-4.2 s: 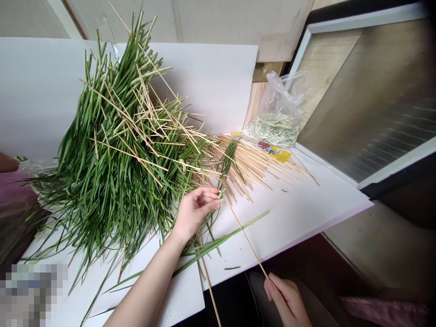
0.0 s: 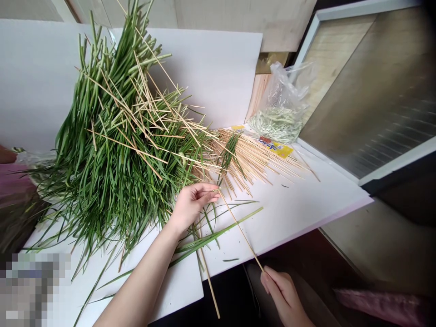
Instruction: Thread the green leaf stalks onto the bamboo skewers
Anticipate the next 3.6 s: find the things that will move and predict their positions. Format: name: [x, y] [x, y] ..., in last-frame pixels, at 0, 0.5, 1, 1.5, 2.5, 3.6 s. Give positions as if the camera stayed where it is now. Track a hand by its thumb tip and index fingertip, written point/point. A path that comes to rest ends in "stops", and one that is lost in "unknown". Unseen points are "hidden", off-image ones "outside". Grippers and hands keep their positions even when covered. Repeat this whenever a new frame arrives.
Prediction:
green leaf stalk: [204, 210] [204, 210] [204, 211] [204, 211] [209, 221] hidden
left hand: [222, 193]/[220, 190] [221, 193]/[219, 190] [221, 192]/[219, 190] [221, 193]/[220, 192] [232, 205]/[230, 205] unknown

